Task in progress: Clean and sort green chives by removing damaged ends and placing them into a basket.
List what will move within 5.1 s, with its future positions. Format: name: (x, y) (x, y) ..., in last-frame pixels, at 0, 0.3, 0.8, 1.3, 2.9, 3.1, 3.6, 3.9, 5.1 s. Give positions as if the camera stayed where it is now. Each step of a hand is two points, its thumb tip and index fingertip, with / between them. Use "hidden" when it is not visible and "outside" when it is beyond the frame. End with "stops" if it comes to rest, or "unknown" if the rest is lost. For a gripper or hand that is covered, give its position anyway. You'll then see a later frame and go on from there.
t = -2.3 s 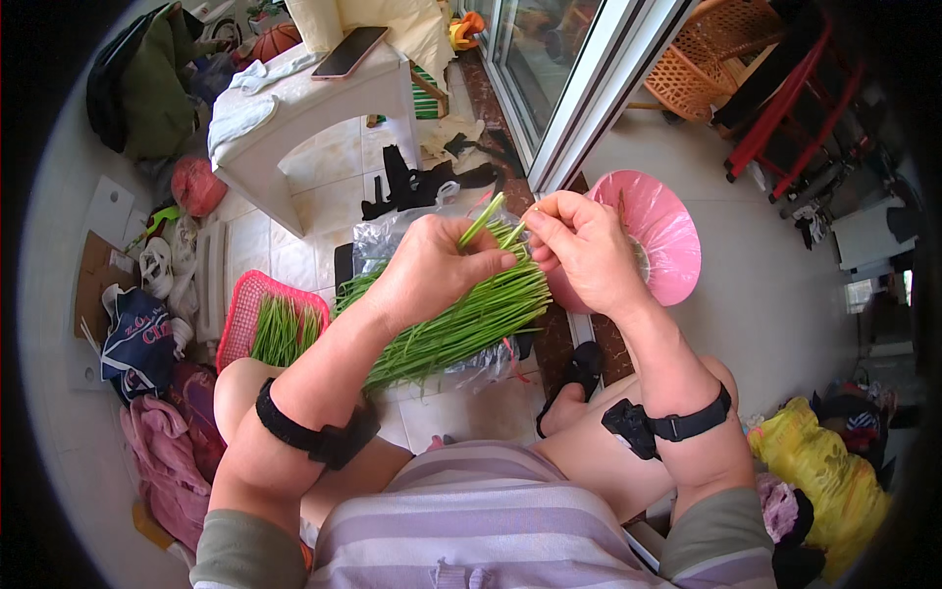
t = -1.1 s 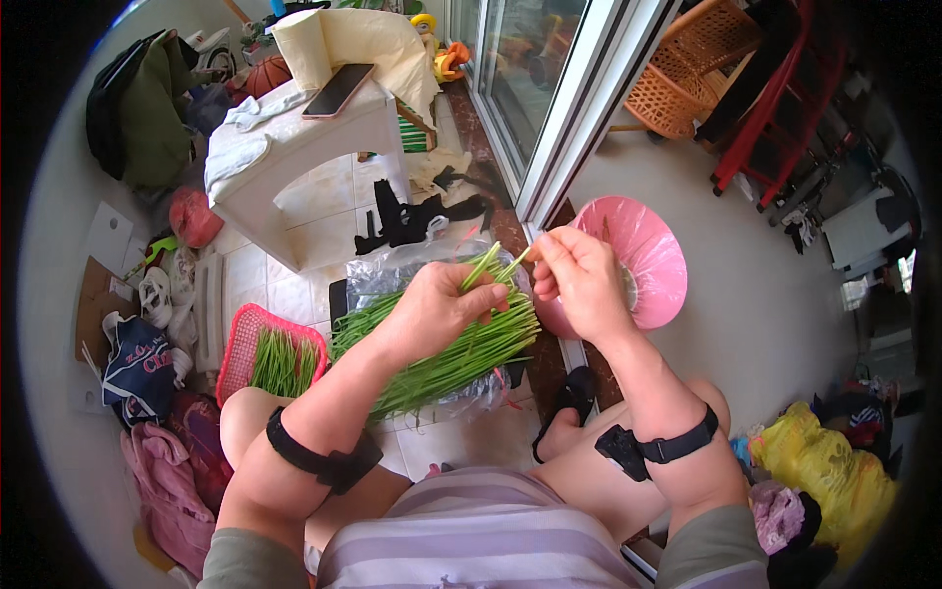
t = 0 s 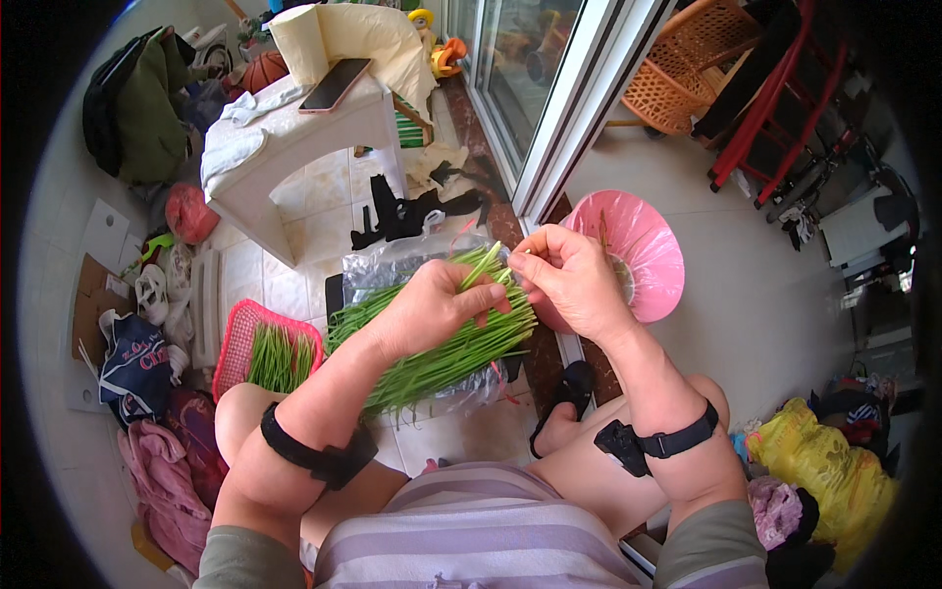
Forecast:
small bunch of green chives: (468, 281) (462, 277) (466, 278) (461, 274) (495, 277) (473, 257) (398, 256) (376, 248) (386, 255)
left hand: (504, 289)/(502, 304) (500, 287)/(494, 300) (506, 283)/(505, 295) (504, 279)/(506, 292) (540, 280)/(538, 298) (505, 237)/(509, 266) (420, 211)/(432, 246) (390, 204)/(406, 234) (406, 214)/(423, 246)
right hand: (515, 252)/(517, 257) (527, 235)/(527, 259) (521, 248)/(526, 254) (551, 223)/(555, 235) (577, 237)/(574, 245) (573, 217)/(570, 236) (512, 260)/(502, 255) (505, 256)/(492, 250) (500, 244)/(499, 248)

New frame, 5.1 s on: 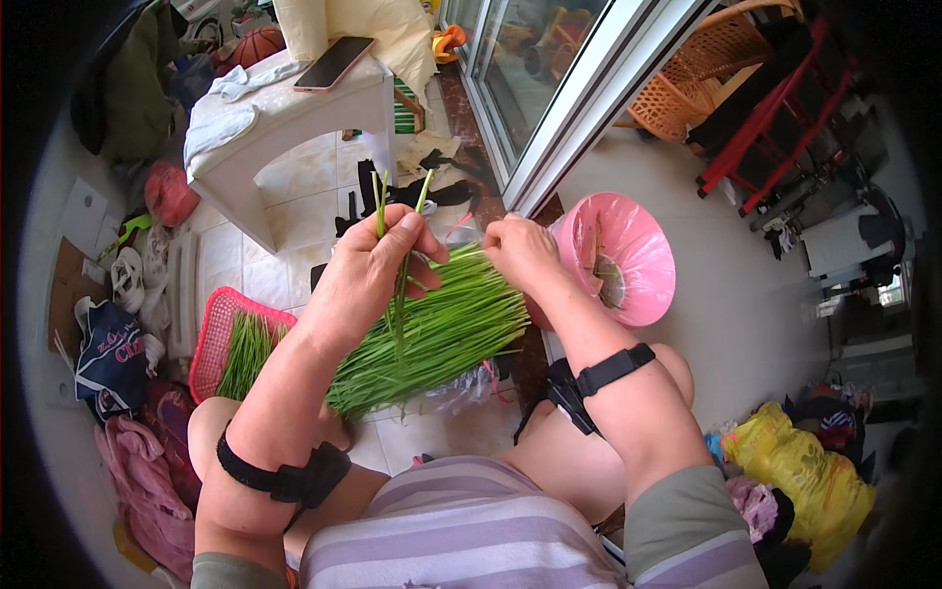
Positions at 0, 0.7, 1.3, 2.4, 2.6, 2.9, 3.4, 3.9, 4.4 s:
small bunch of green chives: (390, 250) (425, 255) (431, 265) (459, 272) (461, 273) (471, 277) stops
single chive stalk: (442, 265) (469, 269) (477, 272) hidden hidden hidden hidden hidden hidden
left hand: (414, 208)/(430, 243) (466, 268)/(457, 260) (480, 278)/(471, 282) (511, 283)/(502, 294) (516, 279)/(507, 290) (524, 283)/(518, 295) (528, 274)/(528, 290) stops
right hand: (496, 240)/(494, 244) (523, 254)/(519, 256) (503, 260)/(501, 262) (577, 209)/(564, 233) (622, 219)/(629, 217) (536, 258)/(532, 248) (553, 232)/(549, 260) (591, 231)/(595, 213) (570, 222)/(561, 237)

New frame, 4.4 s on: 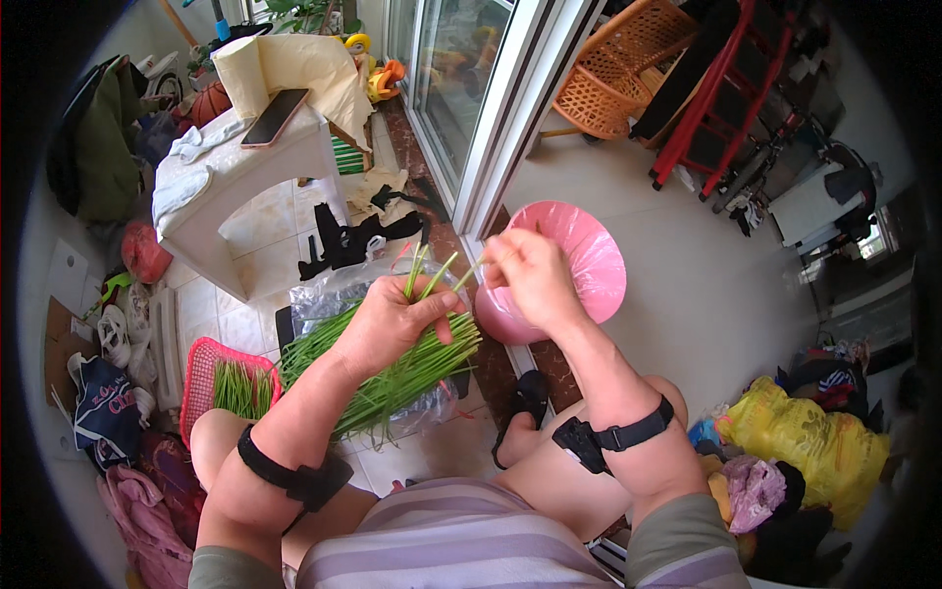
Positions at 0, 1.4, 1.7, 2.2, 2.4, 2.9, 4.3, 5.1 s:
small bunch of green chives: (411, 296) (406, 295) (411, 297) (370, 288) (340, 277) (299, 281) (355, 280) (387, 288)
single chive stalk: hidden hidden hidden hidden hidden hidden (396, 294) (423, 292)
left hand: (454, 290)/(458, 306) (447, 288)/(452, 302) (451, 290)/(459, 305) (398, 255)/(409, 282) (355, 231)/(370, 263) (321, 250)/(336, 290) (387, 274)/(386, 270) (425, 299)/(418, 305)
right hand: (497, 235)/(492, 251) (546, 213)/(554, 225) (486, 253)/(487, 253) (507, 225)/(512, 246) (485, 254)/(490, 246) (433, 269)/(426, 265) (438, 274)/(439, 268) (467, 271)/(461, 265)

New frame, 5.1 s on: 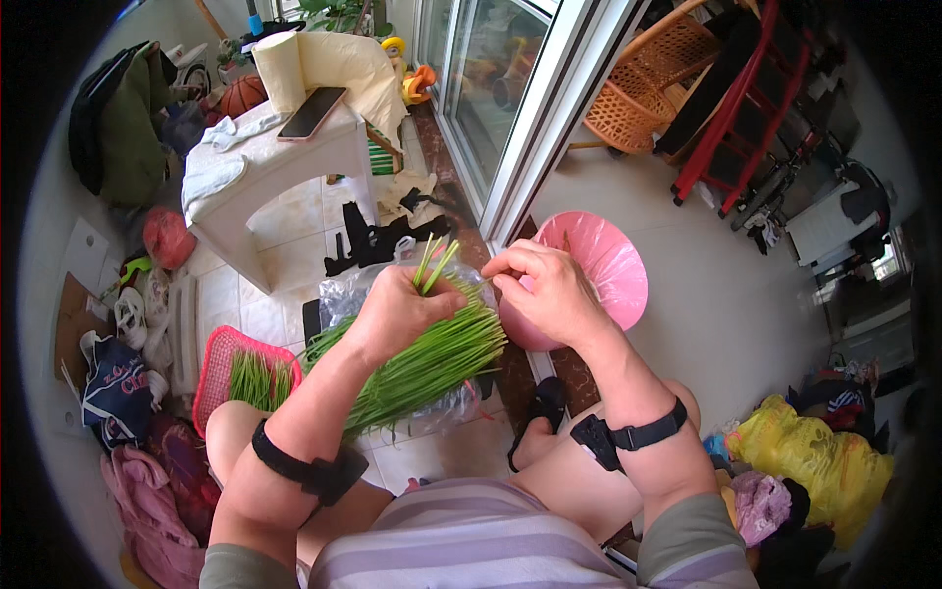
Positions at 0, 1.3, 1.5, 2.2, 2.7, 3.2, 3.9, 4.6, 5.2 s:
small bunch of green chives: (421, 286) (428, 288) (422, 292) (441, 302) (453, 302) (446, 305) (431, 298) stops
left hand: (458, 299)/(451, 304) (466, 300)/(460, 306) (468, 295)/(459, 304) (485, 313)/(474, 320) (496, 318)/(484, 325) (489, 313)/(479, 320) (476, 293)/(478, 306) (453, 276)/(457, 289) (466, 300)/(473, 272)
right hand: (501, 273)/(495, 268) (503, 266)/(500, 266) (539, 241)/(538, 238) (502, 253)/(503, 250) (482, 262)/(490, 264) (492, 265)/(496, 267) (512, 253)/(514, 254) (541, 247)/(543, 248) (611, 229)/(619, 226)

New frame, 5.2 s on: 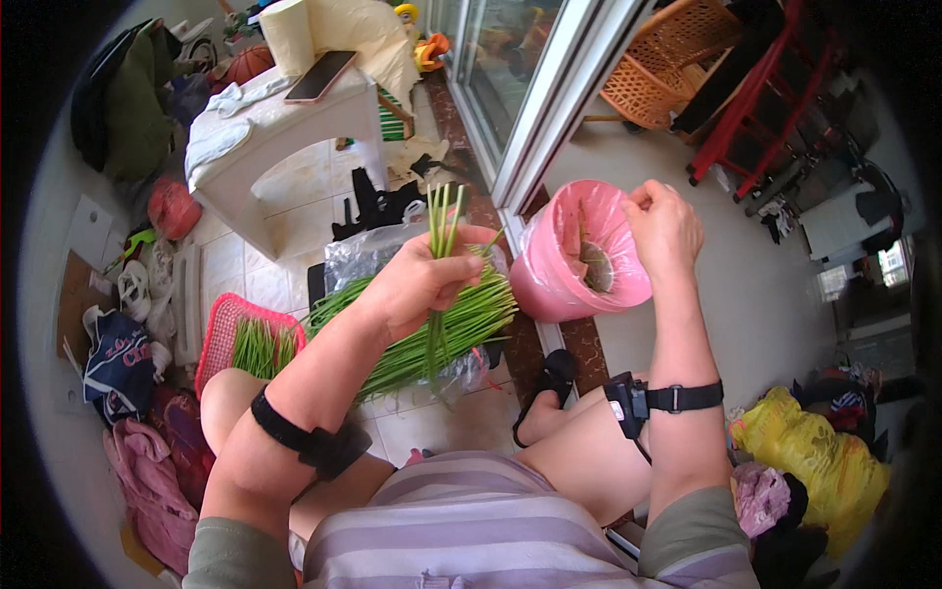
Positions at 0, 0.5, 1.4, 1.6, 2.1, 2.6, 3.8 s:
small bunch of green chives: (440, 262) (463, 273) (449, 268) (447, 266) (411, 248) (371, 235) (345, 232)
left hand: (480, 262)/(488, 234) (501, 295)/(495, 211) (488, 271)/(502, 267) (484, 269)/(496, 272) (439, 225)/(448, 237) (393, 204)/(405, 220) (369, 199)/(385, 207)
right hand: (632, 199)/(640, 196) (489, 265)/(487, 255) (494, 223)/(495, 219) (516, 200)/(513, 201) (585, 186)/(582, 187) (533, 223)/(533, 207) (496, 237)/(497, 232)

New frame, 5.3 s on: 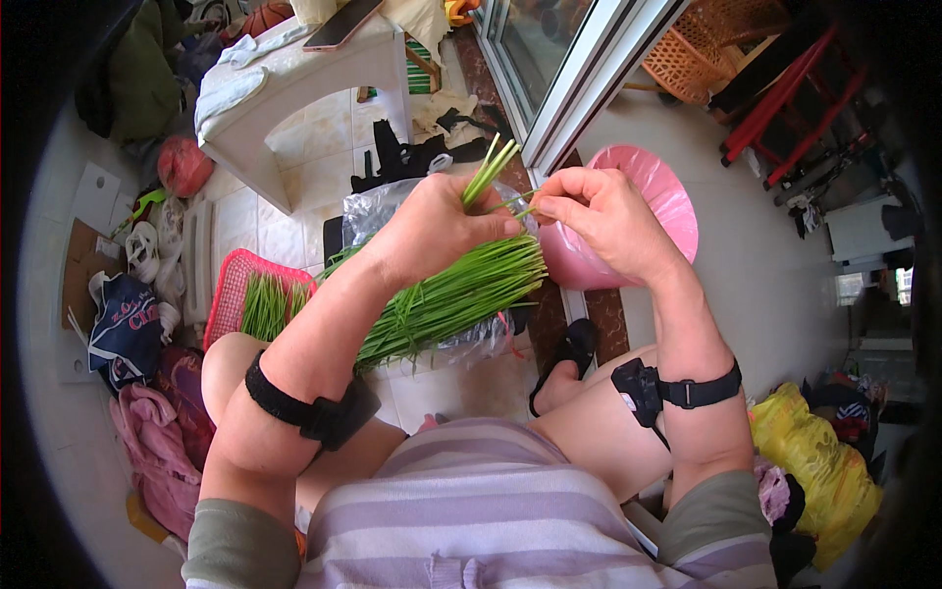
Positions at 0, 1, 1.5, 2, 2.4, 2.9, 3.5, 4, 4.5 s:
small bunch of green chives: (468, 199) (461, 196) (419, 180) (391, 178) (364, 180) (362, 176) (371, 177) (430, 178) (475, 188)
single chive stalk: hidden hidden hidden hidden hidden (442, 227) (443, 204) (496, 189) (525, 196)
left hand: (514, 223)/(500, 227) (517, 210)/(501, 230) (459, 157)/(463, 190) (425, 158)/(424, 198) (391, 143)/(404, 184) (395, 146)/(407, 185) (420, 161)/(422, 173) (494, 189)/(489, 182) (527, 207)/(507, 207)
right hand: (543, 200)/(539, 205) (551, 172)/(546, 189) (614, 170)/(625, 139) (527, 206)/(522, 195) (485, 208)/(485, 205) (494, 212)/(493, 209) (492, 181)/(487, 179) (527, 165)/(516, 164) (584, 156)/(563, 165)

